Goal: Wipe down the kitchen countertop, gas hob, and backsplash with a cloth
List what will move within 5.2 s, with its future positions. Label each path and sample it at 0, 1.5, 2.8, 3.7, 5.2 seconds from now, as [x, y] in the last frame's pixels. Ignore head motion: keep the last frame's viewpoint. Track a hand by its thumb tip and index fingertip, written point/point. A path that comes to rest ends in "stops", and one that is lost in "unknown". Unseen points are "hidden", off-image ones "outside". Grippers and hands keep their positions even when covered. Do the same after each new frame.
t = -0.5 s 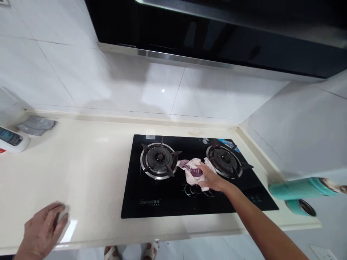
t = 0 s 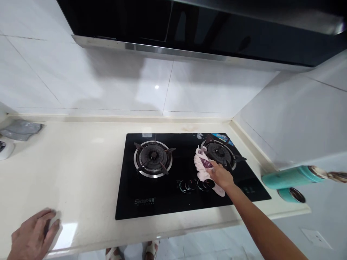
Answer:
pale pink cloth with purple print: [207, 170] [142, 137] [132, 140] [125, 135] [92, 136]
left hand: [54, 222]/[55, 216] [61, 222]/[67, 210] [134, 146]/[134, 141] [131, 135]/[131, 131] [100, 138]/[99, 134]
right hand: [206, 167]/[208, 162] [141, 137]/[142, 136] [176, 147]/[175, 147] [175, 148]/[176, 148] [176, 151]/[178, 152]

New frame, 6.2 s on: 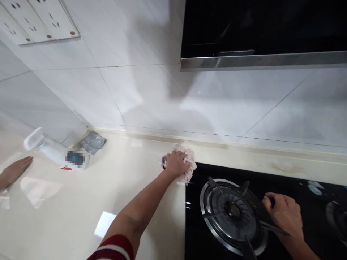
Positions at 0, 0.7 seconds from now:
pale pink cloth with purple print: [181, 162] [172, 204]
left hand: [188, 163]/[187, 156] [180, 193]/[179, 191]

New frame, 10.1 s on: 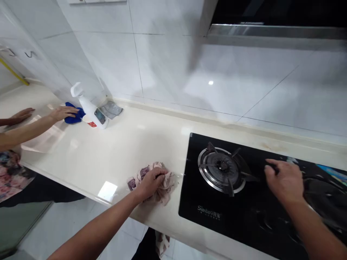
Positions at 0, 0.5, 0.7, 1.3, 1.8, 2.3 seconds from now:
pale pink cloth with purple print: [155, 183] [149, 192] [150, 197] [148, 196] stops
left hand: [164, 176]/[168, 175] [146, 201]/[149, 195] [143, 211]/[145, 203] [147, 215]/[150, 202] [146, 221]/[149, 215] [146, 224]/[148, 216]
right hand: [259, 167]/[256, 163] [175, 195]/[174, 184] [172, 228]/[165, 215] [176, 245]/[167, 226] [174, 251]/[164, 250] [152, 223]/[151, 211]

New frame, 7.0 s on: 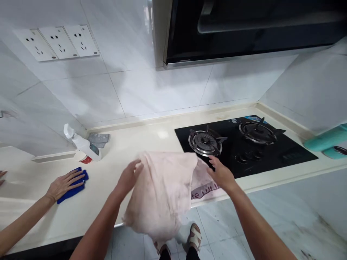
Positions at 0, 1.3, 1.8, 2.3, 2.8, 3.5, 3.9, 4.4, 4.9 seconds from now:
pale pink cloth with purple print: [167, 189] [177, 185] [167, 174] [160, 149] [164, 152] [172, 171] [177, 182] [172, 142] [155, 136]
left hand: [142, 167]/[141, 164] [163, 177]/[164, 166] [143, 181]/[146, 172] [138, 179]/[137, 169] [137, 178]/[136, 171] [137, 177]/[137, 172] [136, 178]/[137, 172] [136, 179]/[137, 172] [141, 181]/[138, 172]
right hand: [206, 165]/[208, 157] [197, 181]/[204, 175] [165, 162]/[177, 155] [157, 132]/[164, 126] [164, 146]/[168, 140] unknown

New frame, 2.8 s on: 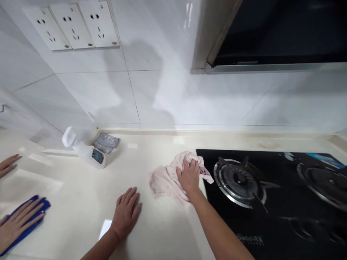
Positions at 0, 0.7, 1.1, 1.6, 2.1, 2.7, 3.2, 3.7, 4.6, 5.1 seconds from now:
pale pink cloth with purple print: [178, 177] [185, 210] [189, 232] [190, 166] [170, 150] [136, 186] [149, 197] [170, 160] [162, 215] [165, 195]
left hand: [138, 204]/[139, 194] [138, 203]/[140, 195] [137, 204]/[139, 195] [137, 206]/[140, 196] [142, 211]/[140, 197] [133, 209]/[129, 195] [146, 192]/[139, 178] [179, 153]/[172, 144] [164, 189]/[164, 189] [176, 204]/[174, 186]

